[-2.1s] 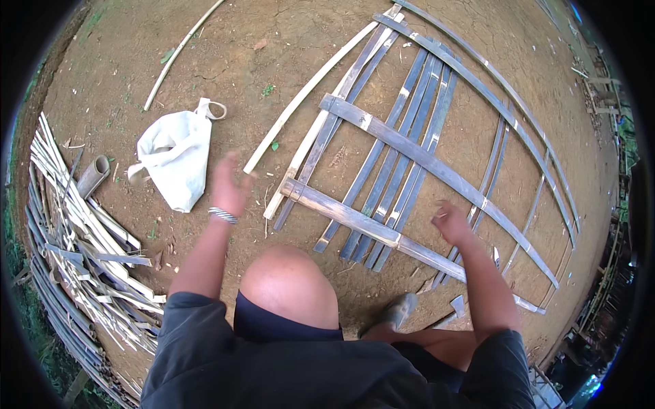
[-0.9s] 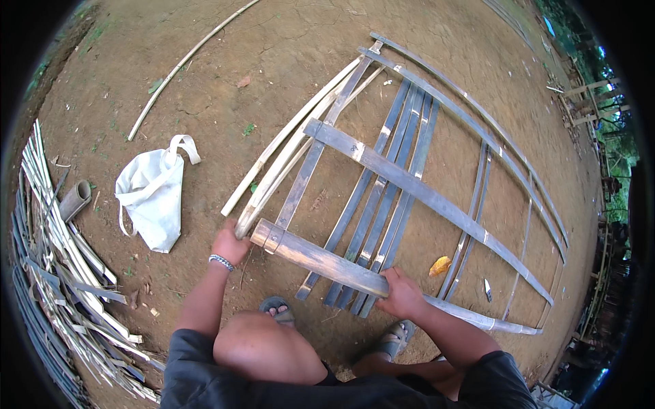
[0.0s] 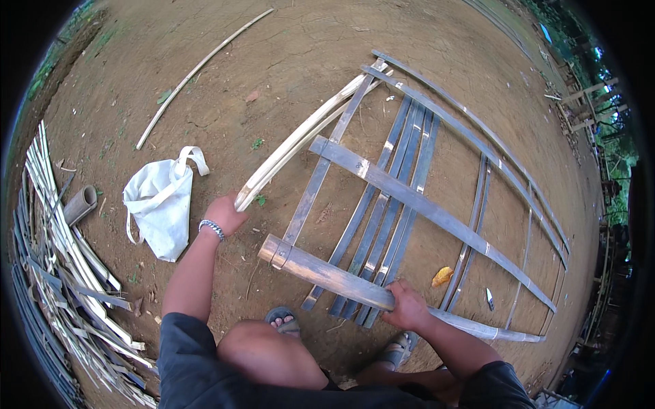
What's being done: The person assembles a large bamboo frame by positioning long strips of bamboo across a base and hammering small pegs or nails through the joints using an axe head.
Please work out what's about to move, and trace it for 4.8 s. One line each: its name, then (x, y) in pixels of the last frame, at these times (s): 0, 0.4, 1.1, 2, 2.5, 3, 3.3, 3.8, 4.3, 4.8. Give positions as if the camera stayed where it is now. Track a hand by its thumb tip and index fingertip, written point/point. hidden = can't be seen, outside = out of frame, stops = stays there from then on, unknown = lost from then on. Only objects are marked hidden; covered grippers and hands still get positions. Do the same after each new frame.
large bamboo frame: (422, 204) (425, 204) (427, 203) (432, 212) (430, 203) (429, 205) (428, 204) (425, 199) (430, 206) (434, 198)
small bunch of pale-backed bamboo strips: (305, 131) (321, 153) (371, 181) (380, 195) (380, 195) (379, 191) (375, 189) (381, 190) (396, 203) (410, 207)
bunch of dark bamboo strips: (391, 210) (391, 210) (391, 210) (391, 210) (397, 220) (398, 215) (396, 214) (395, 212) (405, 221) (414, 221)
left hand: (241, 214)/(235, 204) (266, 244)/(264, 239) (317, 275)/(318, 257) (249, 245)/(265, 248) (240, 250)/(258, 251) (252, 256)/(264, 256) (252, 258)/(265, 259) (248, 261)/(260, 261) (251, 256)/(262, 259) (239, 253)/(253, 252)
right hand: (384, 314)/(389, 289) (393, 329)/(398, 301) (383, 313)/(383, 286) (366, 315)/(372, 289) (344, 266)/(375, 254) (338, 262)/(364, 244) (335, 261)/(361, 244) (336, 266)/(372, 253) (347, 310)/(363, 304) (367, 314)/(389, 303)

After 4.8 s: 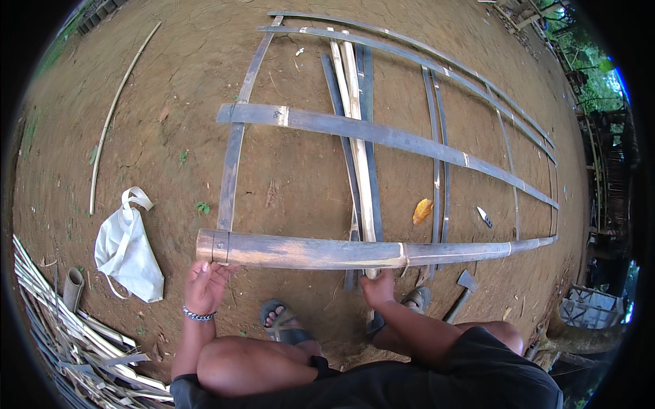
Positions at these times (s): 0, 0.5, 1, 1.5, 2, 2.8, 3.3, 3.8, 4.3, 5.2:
large bamboo frame: (377, 133) (392, 141) (401, 144) (388, 143) (390, 143) (394, 134) (383, 146) (371, 157) stops
small bunch of pale-backed bamboo strips: (358, 151) (358, 155) (387, 158) (383, 160) (355, 162) (350, 152) (343, 160) stops
bunch of dark bamboo strips: (370, 164) (374, 168) (404, 172) (403, 170) (395, 162) stops
long flat bamboo strip: hidden hidden hidden hidden hidden (346, 137) (324, 155) (324, 155) (326, 149) (282, 126)
left hand: (201, 267)/(212, 261) (198, 258)/(212, 250) (205, 256)/(214, 250) (207, 258)/(217, 247) (209, 258)/(219, 246) (191, 265)/(206, 242) (218, 259)/(227, 250) (240, 247)/(244, 247) (238, 252)/(242, 252) (247, 256)/(248, 249)
right hand: (360, 276)/(380, 256) (341, 249)/(361, 225) (370, 249)/(384, 235) (371, 249)/(369, 246) (334, 255)/(339, 248) (332, 254)/(337, 240) (333, 236)/(347, 224) (330, 262)/(331, 246) (313, 214)/(330, 189) (272, 200)/(288, 170)

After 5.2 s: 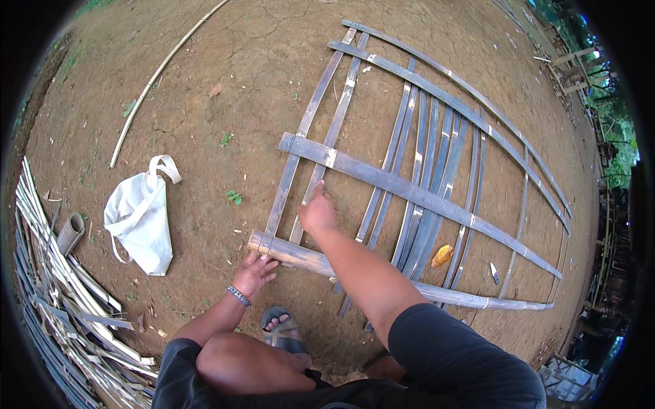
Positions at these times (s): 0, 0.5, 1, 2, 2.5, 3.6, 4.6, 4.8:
large bamboo frame: (407, 190) (402, 187) (398, 186) (392, 187) (393, 184) (404, 188) stops
long flat bamboo strip: (332, 138) (320, 142) (317, 150) (308, 155) (291, 164) (321, 93) stops
left hand: (264, 257)/(265, 250) (275, 264)/(269, 257) (282, 261)/(282, 261) (278, 251)/(255, 242) (274, 249)/(268, 243) (297, 236)/(299, 215) (290, 235)/(286, 207) (280, 227)/(270, 201)
right hand: (302, 209)/(325, 183) (295, 204)/(319, 178) (300, 204)/(324, 178) (295, 218)/(321, 181) (300, 246)/(301, 208) (292, 262)/(300, 236) unknown

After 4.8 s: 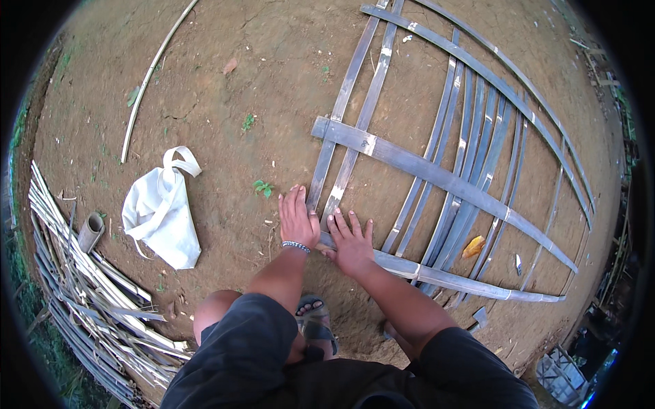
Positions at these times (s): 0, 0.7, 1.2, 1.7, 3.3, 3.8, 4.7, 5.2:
long flat bamboo strip: (367, 107) (371, 102) (374, 92) (380, 92) (374, 97) (366, 115) stops
left hand: (312, 214)/(301, 188) (324, 212)/(308, 189) (326, 215)/(308, 190) (329, 220)/(308, 189) (327, 218)/(307, 188) (327, 218)/(304, 188) (323, 211)/(307, 186) (269, 238)/(250, 233)

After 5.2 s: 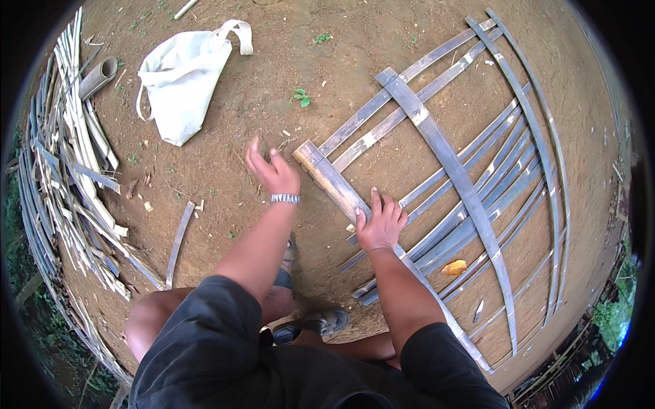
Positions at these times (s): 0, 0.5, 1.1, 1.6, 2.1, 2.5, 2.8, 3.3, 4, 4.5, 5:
left hand: (277, 151)/(260, 137) (350, 207)/(340, 171) (347, 206)/(337, 170) (352, 197)/(342, 162) (353, 199)/(338, 155) (357, 197)/(321, 140) (355, 204)/(322, 140) (355, 205)/(325, 143) (358, 202)/(310, 154) (357, 201)/(297, 166) (352, 203)/(294, 167)

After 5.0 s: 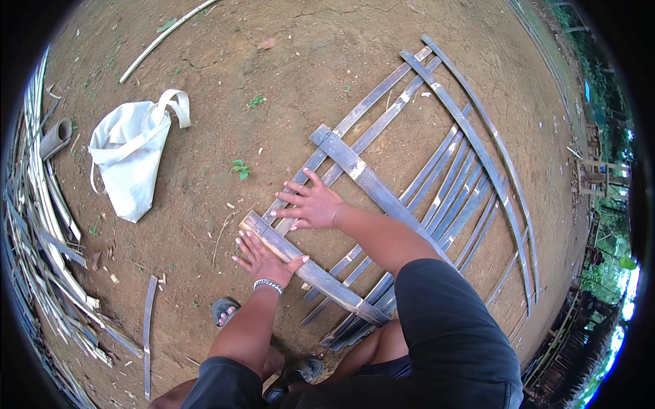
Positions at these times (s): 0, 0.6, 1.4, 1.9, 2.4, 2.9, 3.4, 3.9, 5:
large bamboo frame: (401, 215) (401, 215) (401, 215) (401, 215) (401, 215) (401, 215) (401, 215) (401, 215) (424, 221)
long flat bamboo strip: (366, 140) (366, 140) (366, 140) (366, 140) (366, 140) (366, 140) (358, 144) (330, 173) (309, 170)
left hand: (303, 261)/(244, 234) (304, 260)/(243, 234) (307, 256)/(247, 230) (294, 253)/(237, 228) (292, 243)/(236, 220) (265, 251)/(252, 238) (266, 243)/(257, 237) (230, 272)/(220, 263) (197, 256)/(191, 263)
right hand: (292, 230)/(275, 213) (291, 231)/(273, 214) (322, 282)/(341, 254) (315, 289)/(336, 262) (317, 284)/(338, 257) (293, 303)/(308, 282) (283, 298)/(309, 278) (286, 300)/(310, 279) (316, 291)/(328, 266)

